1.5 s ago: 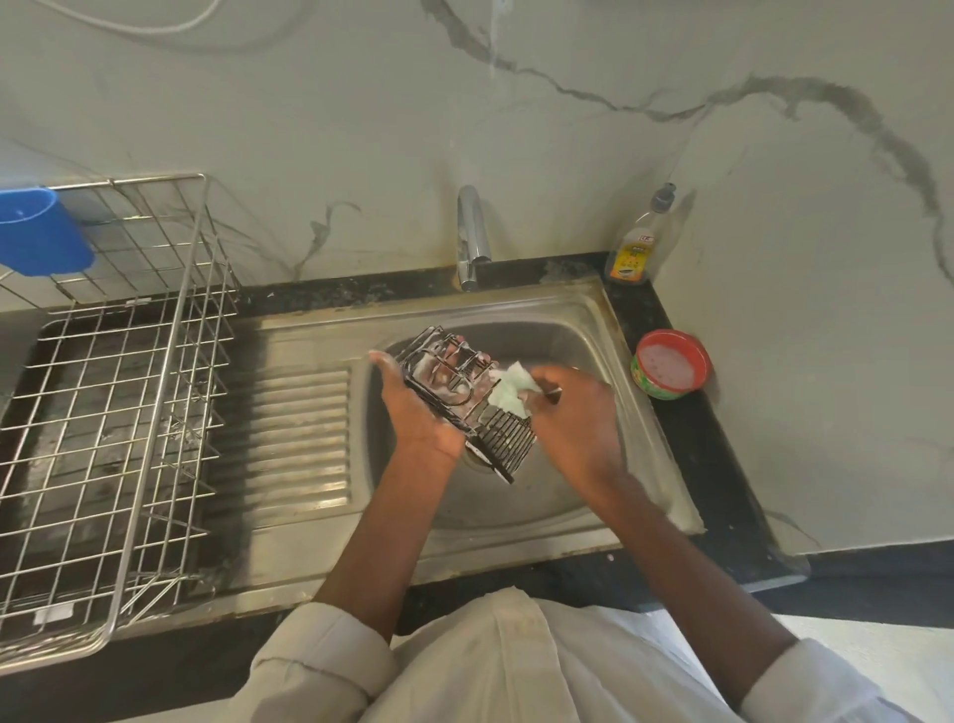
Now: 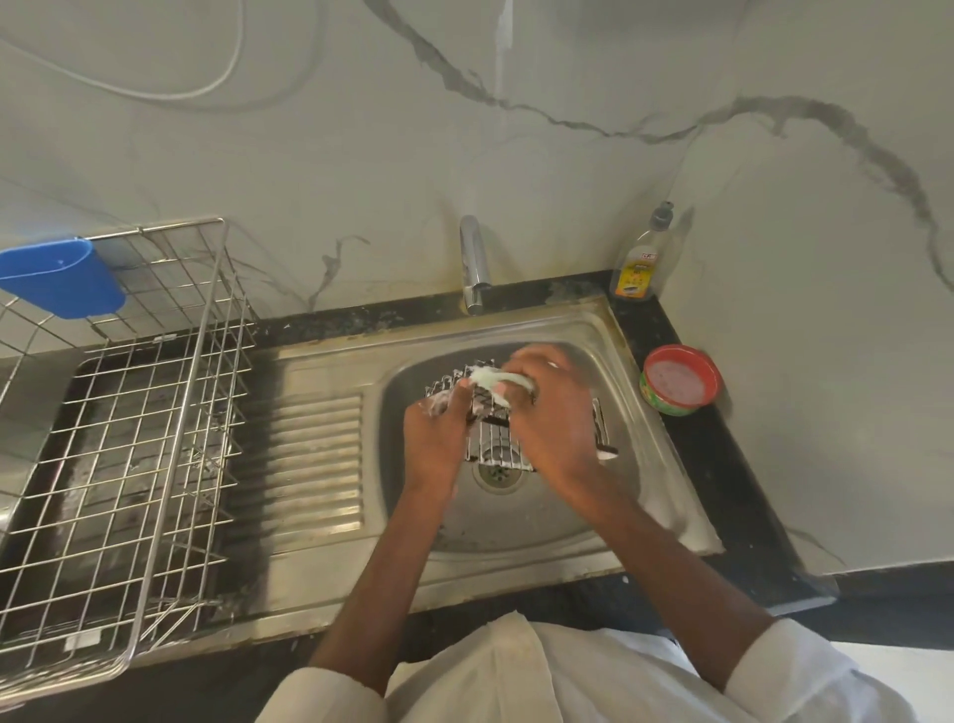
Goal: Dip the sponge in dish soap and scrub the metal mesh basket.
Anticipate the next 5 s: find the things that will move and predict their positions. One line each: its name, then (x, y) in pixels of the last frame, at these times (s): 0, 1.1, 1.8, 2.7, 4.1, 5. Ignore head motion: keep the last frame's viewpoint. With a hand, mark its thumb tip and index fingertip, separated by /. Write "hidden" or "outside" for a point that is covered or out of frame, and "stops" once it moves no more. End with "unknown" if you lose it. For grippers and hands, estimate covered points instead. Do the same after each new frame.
black wire mesh basket: (514, 417) (512, 419) (518, 407) (505, 406) (499, 402) (506, 415)
pale green sponge: (501, 383) (482, 420) (490, 381) (553, 398) (563, 404) (520, 385)
left hand: (464, 389)/(468, 417) (447, 392)/(456, 420) (453, 378)/(450, 416) (443, 378)/(439, 419) (427, 378)/(422, 400) (426, 342)/(426, 346)
right hand: (502, 386)/(494, 376) (482, 427)/(481, 406) (484, 383)/(475, 367) (566, 405)/(552, 386) (581, 412)/(562, 392) (521, 378)/(512, 371)

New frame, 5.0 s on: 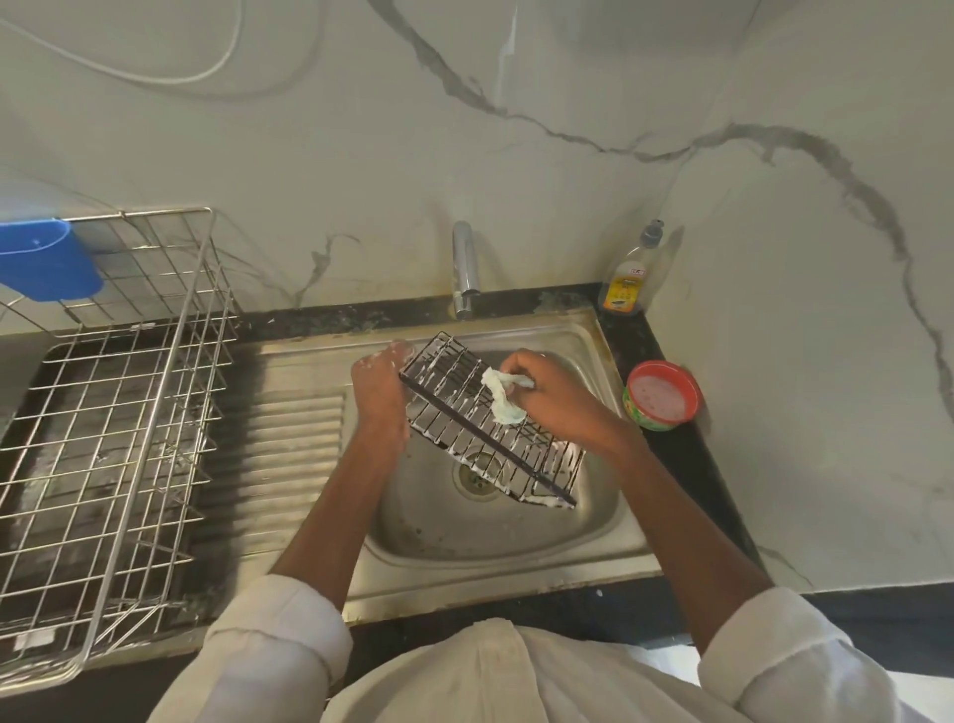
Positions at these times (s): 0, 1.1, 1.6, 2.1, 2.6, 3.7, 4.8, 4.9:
black wire mesh basket: (489, 422) (453, 426) (455, 427) (457, 431) (447, 428) (447, 421) (459, 437) (455, 425)
pale green sponge: (504, 394) (476, 388) (460, 359) (448, 377) (433, 393) (472, 463) (510, 401) (493, 418)
left hand: (412, 345)/(412, 349) (395, 377)/(454, 385) (413, 381)/(462, 401) (437, 387)/(477, 405) (434, 389)/(472, 403) (413, 372)/(461, 380) (444, 397)/(477, 407) (438, 392)/(476, 405)
right hand: (505, 386)/(497, 379) (487, 379)/(471, 363) (471, 365)/(455, 346) (460, 367)/(448, 352) (452, 393)/(438, 379) (482, 461)/(463, 447) (521, 408)/(511, 393) (507, 425)/(491, 412)

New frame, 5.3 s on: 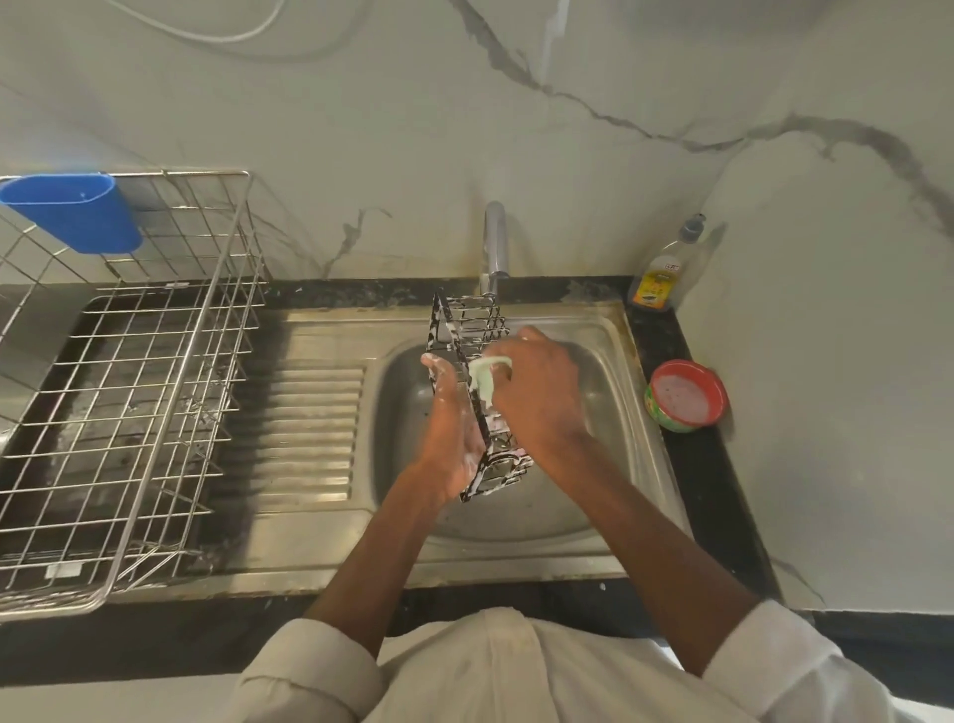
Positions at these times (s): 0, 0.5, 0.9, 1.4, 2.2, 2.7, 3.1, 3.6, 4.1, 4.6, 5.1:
black wire mesh basket: (480, 397) (470, 402) (460, 409) (467, 399) (481, 404) (494, 406) (517, 420) (506, 384) (521, 389) (522, 388) (513, 379)
pale green sponge: (486, 374) (490, 401) (468, 416) (481, 394) (533, 364) (529, 380) (532, 387) (515, 401) (499, 389) (486, 398) (545, 401)
left hand: (429, 350)/(493, 365) (404, 353)/(472, 374) (390, 353)/(453, 366) (429, 349)/(495, 376) (467, 434)/(487, 437) (420, 365)/(421, 361) (472, 349)/(476, 376) (462, 364)/(462, 371) (459, 376)/(466, 377) (460, 372)/(465, 375) (454, 360)/(461, 357)
right hand: (500, 365)/(483, 350) (487, 398)/(472, 380) (483, 417)/(476, 397) (505, 397)/(485, 376) (541, 376)/(523, 370) (529, 396)/(522, 378) (538, 396)/(533, 385) (528, 399)/(517, 381) (522, 384)/(513, 368) (497, 406)/(480, 386) (553, 406)/(535, 391)

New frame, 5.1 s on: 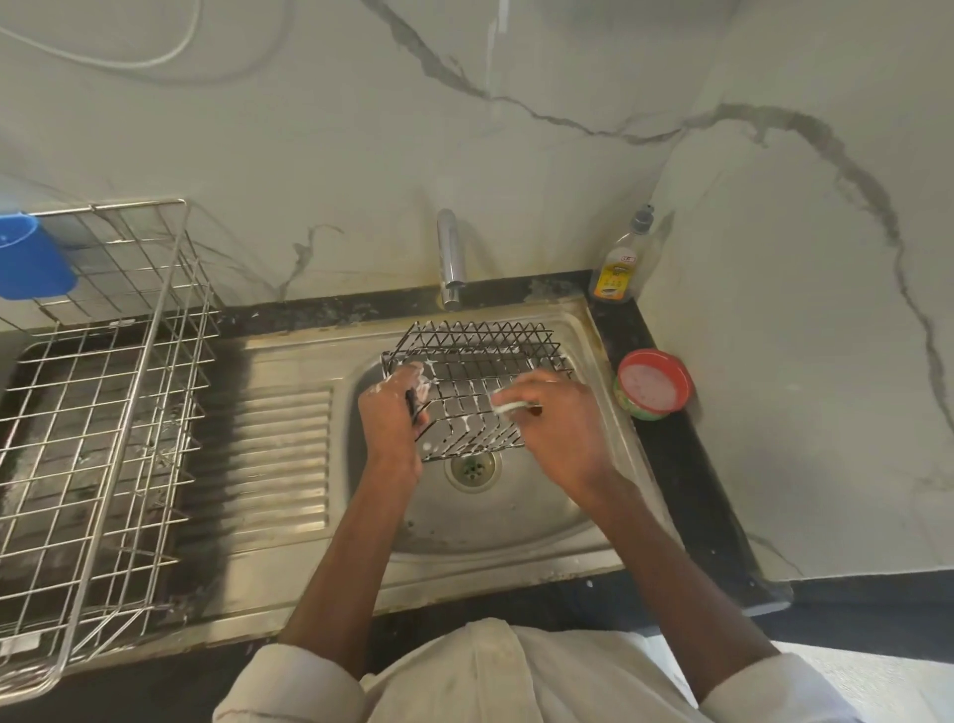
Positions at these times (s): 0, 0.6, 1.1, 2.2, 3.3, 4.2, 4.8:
black wire mesh basket: (480, 388) (488, 392) (497, 393) (493, 403) (512, 404) (489, 414) (489, 414)
pale green sponge: (513, 407) (479, 385) (522, 370) (516, 355) (468, 350) (463, 413) (470, 411)
left hand: (418, 375)/(425, 371) (413, 359)/(441, 377) (407, 358)/(440, 382) (395, 361)/(435, 379) (417, 360)/(455, 390) (388, 379)/(422, 383) (396, 384)/(428, 395)
right hand: (522, 411)/(502, 398) (471, 387)/(456, 370) (535, 376)/(512, 359) (544, 356)/(536, 336) (480, 373)/(460, 356) (508, 420)/(501, 403) (489, 420)/(482, 400)

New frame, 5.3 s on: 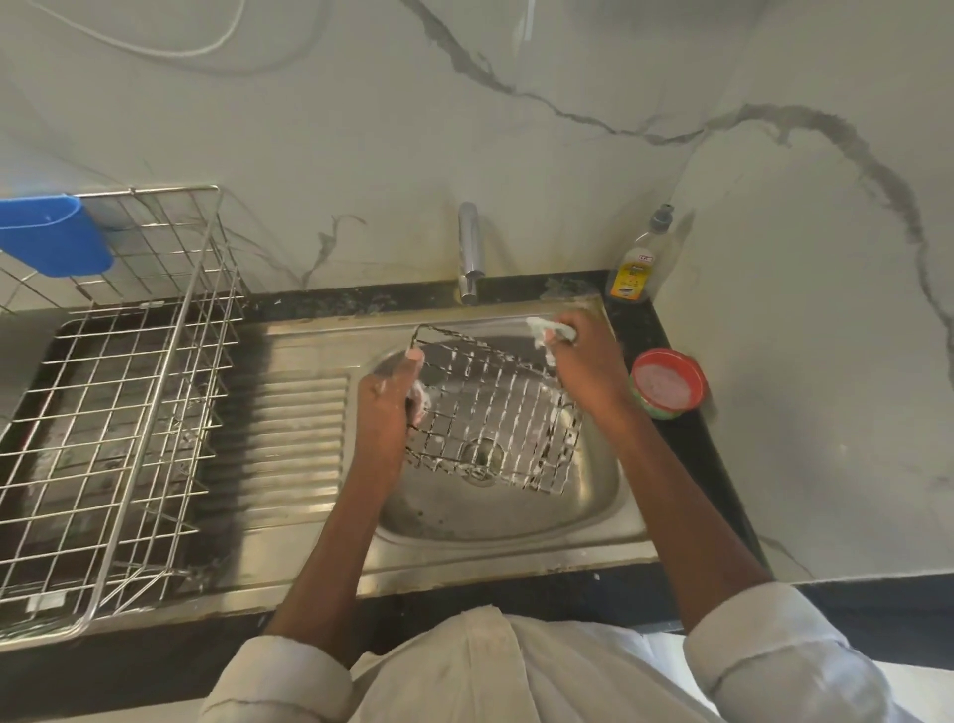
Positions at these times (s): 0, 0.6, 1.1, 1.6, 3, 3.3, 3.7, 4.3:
black wire mesh basket: (492, 410) (484, 414) (513, 415) (483, 414) (521, 381) (531, 378) (529, 379) (541, 390)
pale green sponge: (547, 332) (517, 347) (499, 358) (482, 414) (417, 427) (409, 398) (439, 424) (438, 387)
left hand: (422, 352)/(424, 392) (457, 389)/(441, 421) (443, 366)/(454, 413) (422, 438)/(428, 424) (397, 369)/(428, 378) (388, 369)/(430, 378) (385, 369)/(433, 374) (412, 364)/(453, 375)
right hand: (550, 330)/(548, 322) (515, 352)/(510, 349) (501, 381)/(489, 363) (475, 423)/(472, 413) (423, 433)/(423, 425) (404, 418)/(405, 401) (441, 412)/(443, 404) (435, 388)/(436, 380)

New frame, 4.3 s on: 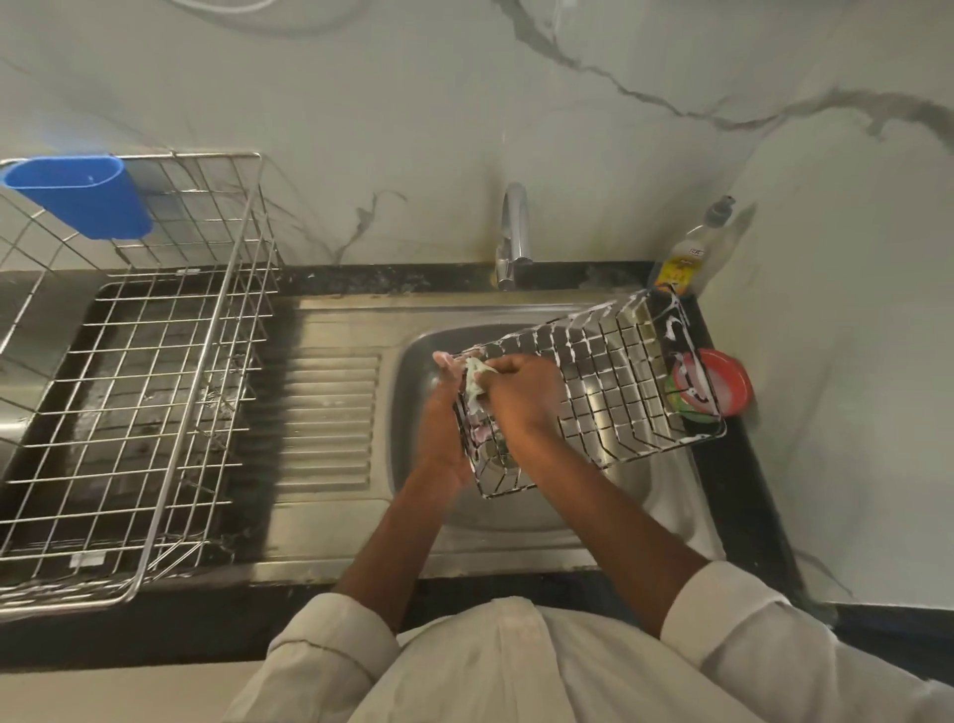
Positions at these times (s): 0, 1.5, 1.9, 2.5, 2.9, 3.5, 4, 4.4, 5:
black wire mesh basket: (584, 388) (561, 395) (572, 389) (561, 407) (555, 407) (564, 402) (550, 383) (555, 380) (570, 378)
pale green sponge: (477, 377) (521, 352) (553, 345) (591, 337) (607, 334) (609, 343) (582, 389) (594, 413) (539, 413)
left hand: (454, 352)/(491, 365) (461, 341)/(480, 364) (457, 341)/(477, 358) (475, 351)/(483, 369) (474, 357)/(478, 363) (519, 322)/(492, 327) (520, 307)/(483, 290) (512, 313)/(488, 287) (515, 316)/(495, 286)
right hand: (473, 377)/(475, 369) (517, 366)/(522, 356) (556, 357)/(558, 350) (607, 322)/(600, 333) (603, 335)/(606, 336) (616, 372)/(602, 356) (607, 404)/(587, 393) (604, 414)/(589, 405) (557, 419)/(544, 417)

